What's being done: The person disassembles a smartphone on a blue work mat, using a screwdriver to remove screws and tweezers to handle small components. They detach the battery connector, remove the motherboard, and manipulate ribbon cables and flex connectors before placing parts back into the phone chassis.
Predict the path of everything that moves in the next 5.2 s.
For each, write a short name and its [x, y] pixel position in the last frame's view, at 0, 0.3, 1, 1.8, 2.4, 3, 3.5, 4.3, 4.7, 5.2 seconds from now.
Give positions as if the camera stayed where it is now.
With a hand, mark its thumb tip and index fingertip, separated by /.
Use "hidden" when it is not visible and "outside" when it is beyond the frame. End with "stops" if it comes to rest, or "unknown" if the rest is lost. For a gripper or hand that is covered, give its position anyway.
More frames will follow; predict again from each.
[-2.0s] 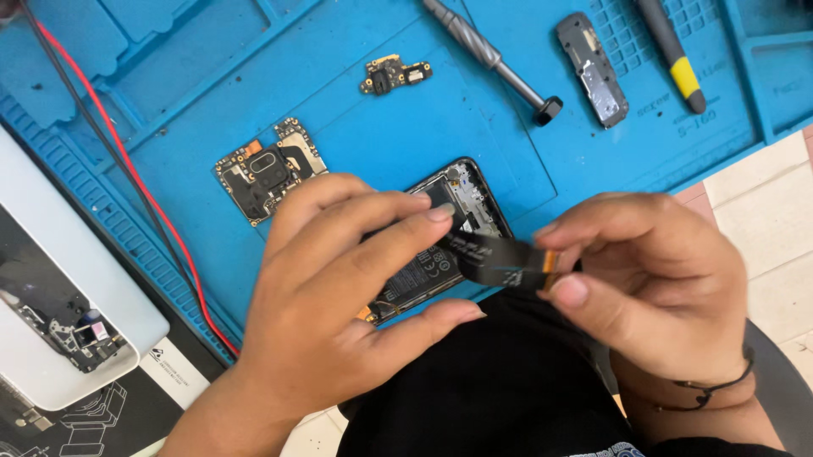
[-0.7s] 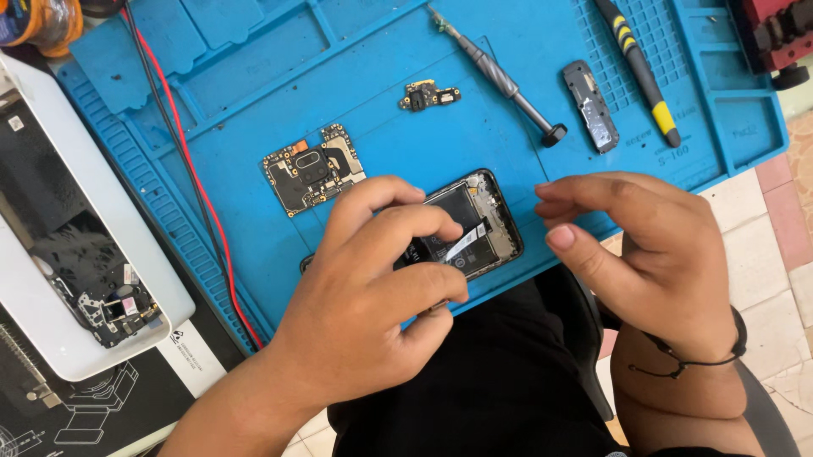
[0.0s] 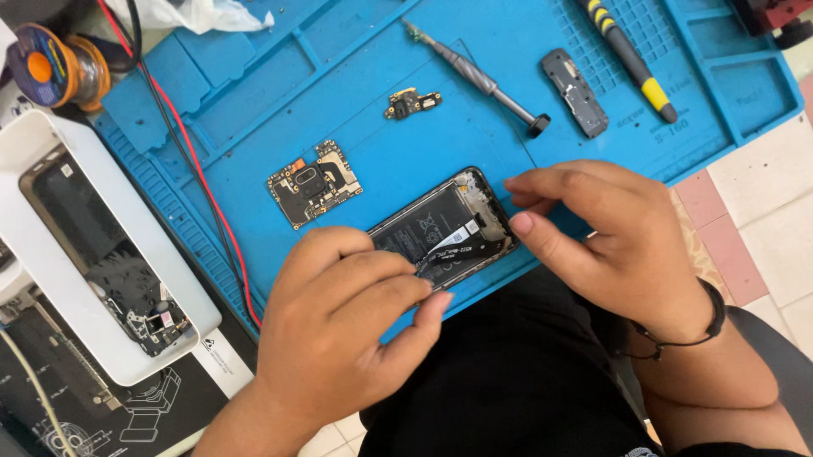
black flex ribbon cable: [447, 258] [430, 252] [420, 231] [424, 225] [417, 228] [391, 228] stops
small charging port circuit board: [413, 104] [413, 104] [413, 104] [413, 104] [413, 104] [413, 104] [412, 101] [310, 162] [306, 166] [309, 169]
left hand: [439, 300]/[423, 287] [390, 275]/[391, 261] [370, 272]/[379, 230] [396, 239]/[380, 191] [401, 233]/[389, 193] [270, 166]/[237, 159] [289, 178]/[255, 168] [317, 198]/[276, 134] [322, 208]/[280, 158] [328, 209]/[286, 161]
right hand: [518, 220]/[517, 182] [526, 228]/[529, 192] [484, 243]/[479, 196] [491, 176]/[484, 158] [488, 170]/[476, 157] [509, 265]/[473, 157] [454, 136]/[430, 94] [352, 142]/[346, 147] [354, 151]/[331, 133] [355, 168]/[335, 140]

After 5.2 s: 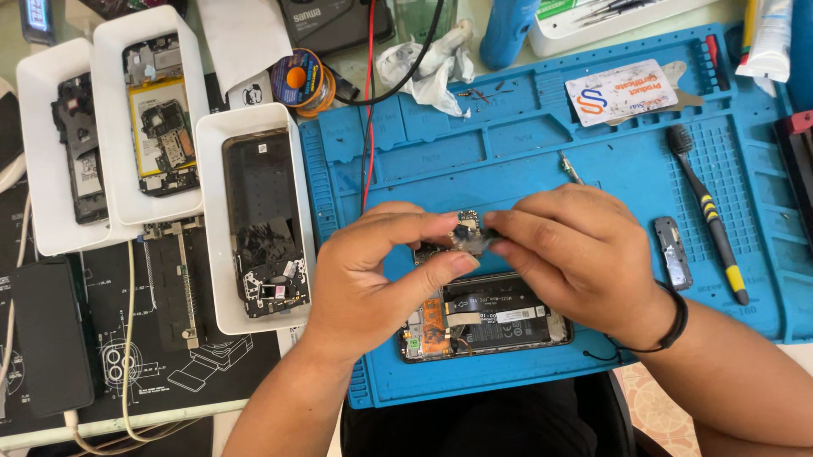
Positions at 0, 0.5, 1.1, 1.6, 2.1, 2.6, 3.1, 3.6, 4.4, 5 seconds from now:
left hand: [464, 269]/[453, 223] [470, 272]/[463, 222] [474, 276]/[468, 233] [469, 272]/[465, 231] [466, 275]/[459, 230] [468, 277]/[459, 232] [468, 273]/[458, 229] [468, 271]/[452, 236] [456, 277]/[450, 251] [459, 263]/[451, 245]
right hand: [495, 246]/[498, 224] [503, 255]/[502, 250] [493, 258]/[499, 240] [495, 264]/[501, 246] [504, 270]/[510, 228] [504, 265]/[508, 232] [504, 264]/[508, 230] [508, 268]/[506, 237] [493, 269]/[491, 243] [489, 259]/[483, 233]

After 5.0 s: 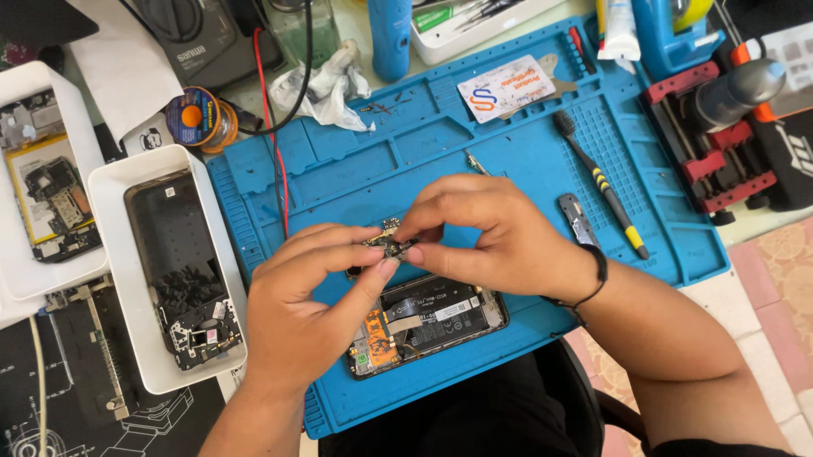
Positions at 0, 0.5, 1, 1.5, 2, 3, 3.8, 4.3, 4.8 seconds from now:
small charging port circuit board: [393, 248] [399, 243] [388, 235] [411, 251] [423, 264] [418, 264] [418, 276] [440, 301] [436, 300]
silver metal tweezers: hidden outside [537, 73] [645, 232] [599, 266] [607, 236] [612, 261] [592, 313] [586, 313]
left hand: [389, 267]/[377, 251] [397, 260]/[386, 245] [386, 253]/[375, 236] [403, 268]/[388, 256] [411, 284]/[397, 266] [421, 298]/[418, 280] [418, 298]/[402, 281] [414, 312]/[411, 294] [415, 313]/[413, 296]
right hand: [413, 258]/[403, 235] outside unknown

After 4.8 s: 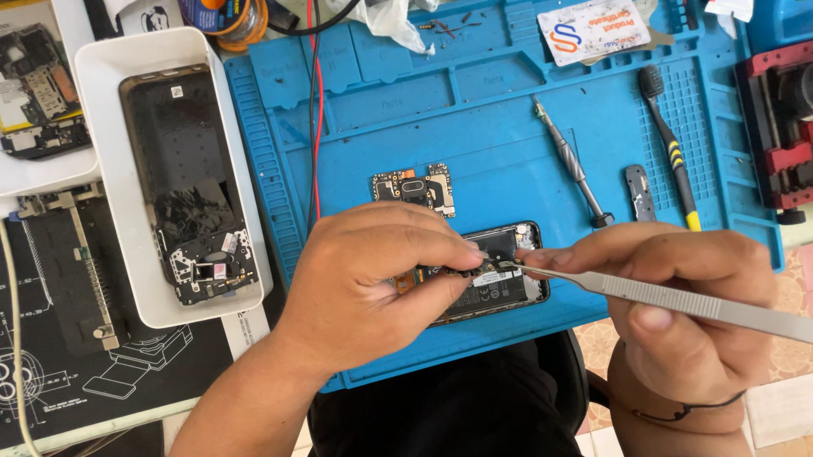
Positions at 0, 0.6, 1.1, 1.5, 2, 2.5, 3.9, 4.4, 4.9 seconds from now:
small charging port circuit board: [493, 264] [493, 272] [493, 263] [491, 262] [492, 267] [491, 266] [467, 288] [475, 253] [485, 257]
silver metal tweezers: [680, 301] [659, 260] [674, 294] [681, 333] [680, 320] [665, 353] [669, 223] [682, 257] [670, 300]
left hand: [463, 276]/[470, 256] [468, 282]/[469, 265] [463, 276]/[465, 259] [463, 274]/[463, 260] [465, 277]/[465, 264] [460, 275]/[461, 262] [478, 304]/[457, 283] [464, 265]/[455, 250] [459, 272]/[452, 260]
right hand: [650, 289]/[644, 260] [639, 268]/[617, 261] [654, 287]/[648, 263] [632, 305]/[623, 290] [647, 301]/[638, 279] [607, 322]/[616, 301] [605, 217]/[593, 215] [632, 245]/[640, 236] [602, 285]/[613, 265]

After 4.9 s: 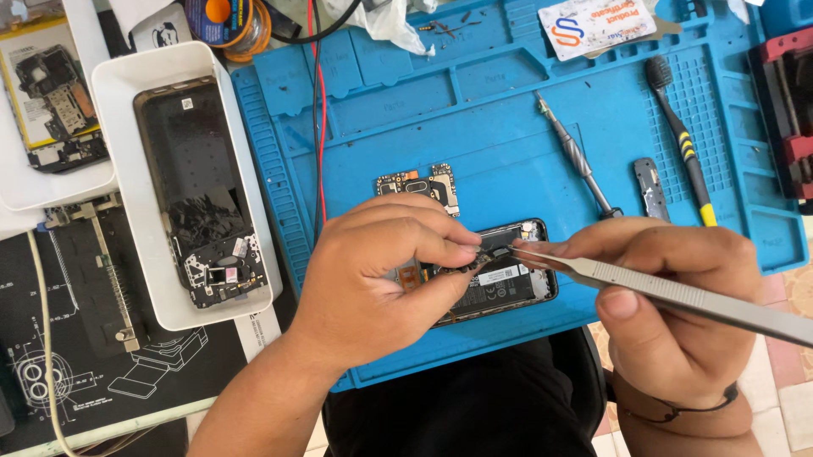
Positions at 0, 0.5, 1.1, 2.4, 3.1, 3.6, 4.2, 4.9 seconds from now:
small charging port circuit board: [489, 255] [493, 261] [496, 269] [498, 272] [496, 265] [496, 270] [497, 271] [491, 257]
silver metal tweezers: [680, 296] [681, 298] [672, 286] [675, 284] [671, 314] [672, 267] [680, 299] [689, 287]
left hand: [464, 271]/[456, 259] [472, 277]/[465, 265] [477, 284]/[463, 273] [478, 285]/[465, 275] [469, 276]/[463, 272] [474, 280]/[461, 276] [474, 282]/[467, 273] [467, 271]/[461, 261]
right hand: [608, 281]/[620, 261] [609, 287]/[619, 263] [638, 288]/[640, 271] [648, 291]/[645, 264] [607, 302]/[619, 274] [629, 275]/[629, 256] [634, 288]/[638, 263] [650, 285]/[651, 257]

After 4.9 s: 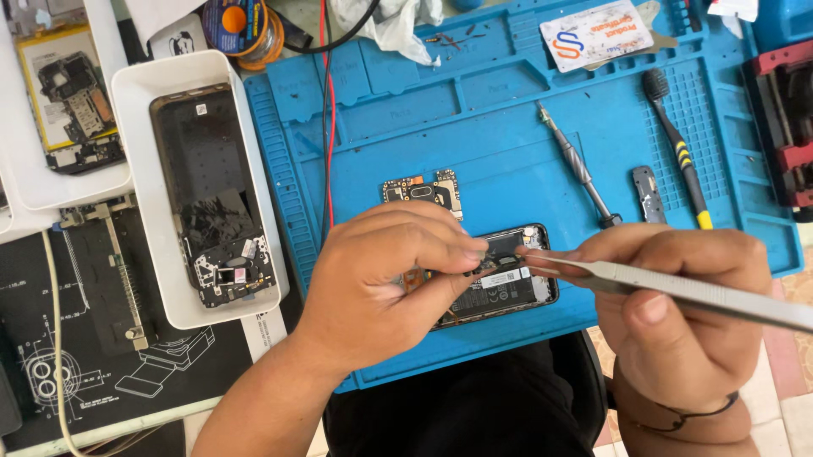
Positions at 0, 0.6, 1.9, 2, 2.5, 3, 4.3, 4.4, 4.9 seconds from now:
silver metal tweezers: [686, 291] [676, 319] [666, 345] [664, 317] [682, 240] [673, 293] [659, 334] [647, 355] [668, 329]
right hand: [649, 288]/[650, 261] [604, 301]/[591, 302] [575, 299]/[574, 295] [580, 293]/[581, 283] [635, 256]/[627, 238] [619, 292]/[619, 260] [586, 310]/[570, 307] [577, 320]/[569, 312] [614, 329]/[622, 287]

